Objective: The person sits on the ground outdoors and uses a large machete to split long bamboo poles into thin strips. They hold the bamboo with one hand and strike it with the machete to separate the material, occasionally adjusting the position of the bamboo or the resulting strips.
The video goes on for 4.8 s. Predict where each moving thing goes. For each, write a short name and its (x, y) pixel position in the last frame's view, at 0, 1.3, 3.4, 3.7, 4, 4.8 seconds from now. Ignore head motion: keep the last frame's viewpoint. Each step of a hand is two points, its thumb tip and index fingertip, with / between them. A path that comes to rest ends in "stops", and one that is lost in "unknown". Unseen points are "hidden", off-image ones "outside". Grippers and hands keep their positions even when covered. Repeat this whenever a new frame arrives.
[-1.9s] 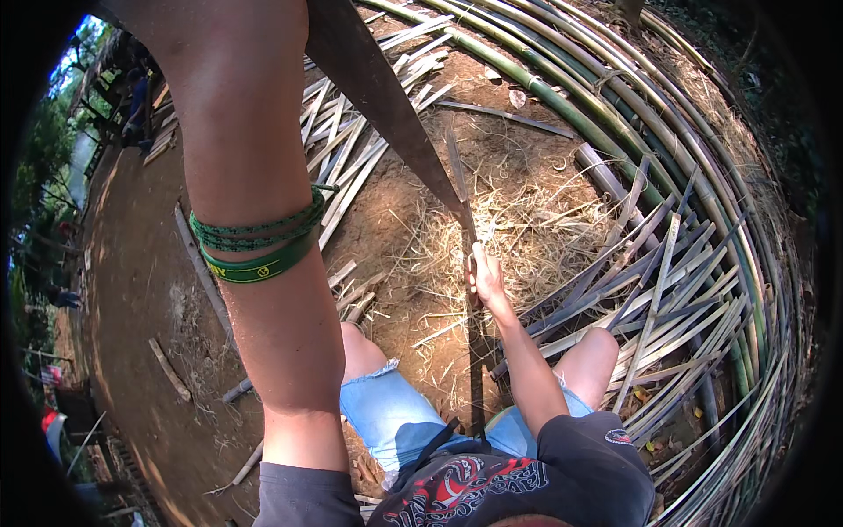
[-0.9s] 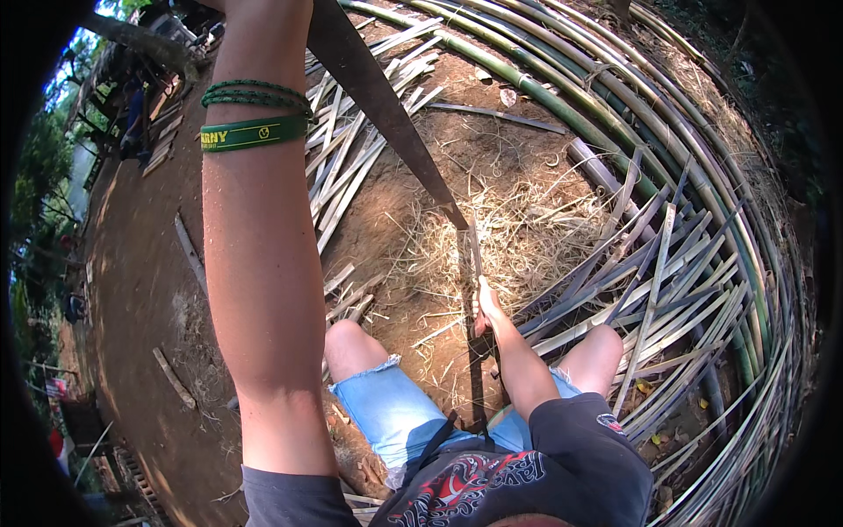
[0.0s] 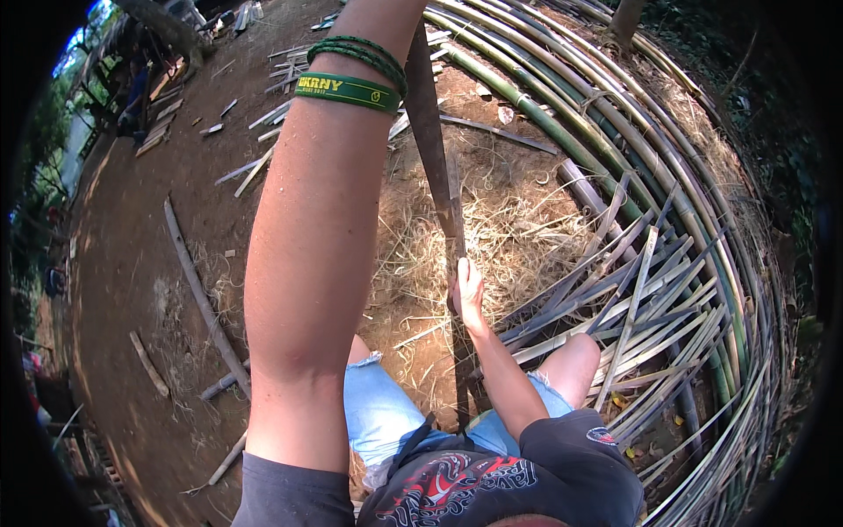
machete: (457, 224) (477, 269) (449, 243) (448, 243) (438, 242) (457, 265)
long brown bamboo strip: (428, 132) (451, 126) (400, 142) (366, 143) (336, 160) (359, 154)
right hand: (475, 259)/(467, 272) (480, 293)/(477, 303) (434, 291)/(431, 295) (436, 289)/(430, 295) (429, 286)/(426, 296) (445, 294)/(439, 303)

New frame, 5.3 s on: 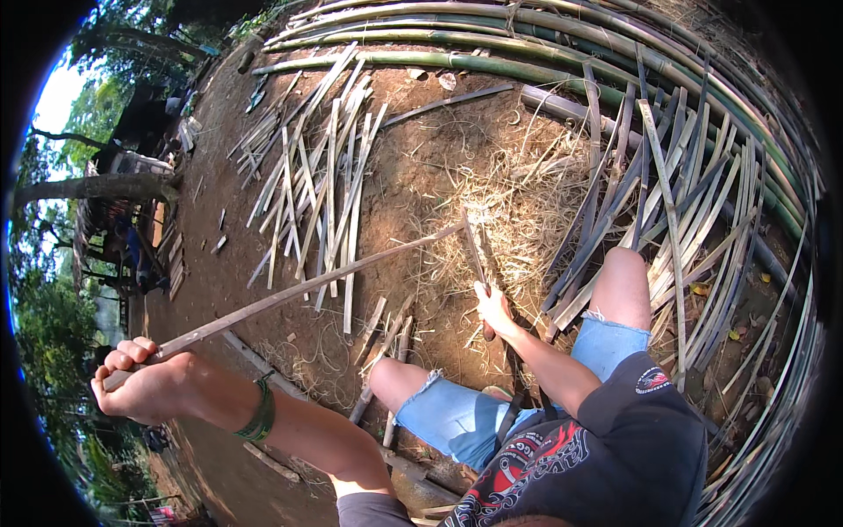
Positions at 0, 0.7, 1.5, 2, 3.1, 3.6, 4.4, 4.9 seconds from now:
machete: (476, 260) (440, 231) (510, 145) (570, 224) (646, 191) (744, 257) (742, 257) (715, 236)
long brown bamboo strip: (296, 290) (386, 352) (497, 277) (536, 294) (515, 148) (485, 124) (402, 186) (370, 210)
left hand: (98, 377)/(112, 364) (296, 526)/(308, 521) (453, 423)/(451, 430) (492, 426)/(480, 427) (496, 272)/(489, 268) (451, 232)/(442, 229) (379, 309)/(370, 310) (407, 270)/(388, 251)
right hand: (477, 285)/(478, 297) (416, 288)/(432, 278) (512, 200)/(521, 205) (577, 268)/(573, 275) (646, 237)/(643, 251) (729, 326)/(719, 322) (730, 326)/(719, 323) (712, 296)/(700, 294)

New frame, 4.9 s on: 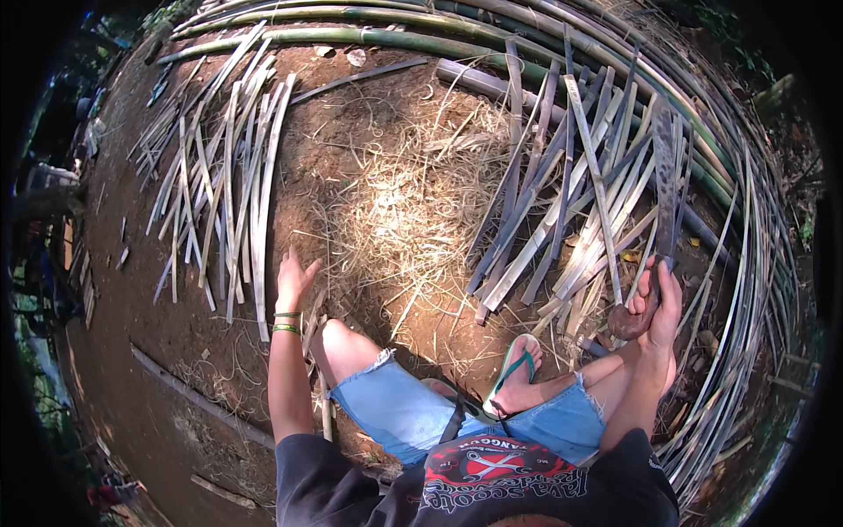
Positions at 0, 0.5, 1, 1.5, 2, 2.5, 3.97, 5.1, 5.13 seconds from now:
machete: (665, 204) (696, 256) (703, 297) (699, 287) (700, 278) (696, 289) (701, 304) (699, 319) (699, 319)
wide gray-backed bamboo strip: (543, 231) (543, 231) (572, 217) (580, 228) (602, 221) (601, 221) (653, 212) stops
curved pale and gray bamboo strip: (598, 184) (598, 184) (598, 184) (598, 184) (598, 184) (645, 218) (667, 223) stops
narrow pale and gray bamboo strip: (568, 145) (568, 145) (568, 145) (568, 145) (568, 145) (568, 145) (542, 154) (538, 142) (538, 142)
dark gray bamboo strip: hidden (616, 189) (616, 189) (616, 189) (616, 189) (616, 189) (616, 189) (604, 202) (600, 202)
left hand: (317, 263)/(294, 243) (516, 302)/(508, 278) (508, 294)/(508, 287) (502, 297)/(509, 297) (517, 292)/(507, 299) (525, 298)/(513, 293) (522, 269)/(509, 258) (534, 269)/(532, 257) (536, 274)/(533, 264)
right hand: (666, 263)/(652, 262) (685, 323)/(667, 315) (687, 354)/(674, 341) (684, 342)/(672, 332) (684, 333)/(670, 327) (683, 351)/(670, 338) (684, 376)/(668, 359) (683, 386)/(666, 371) (682, 385)/(666, 371)

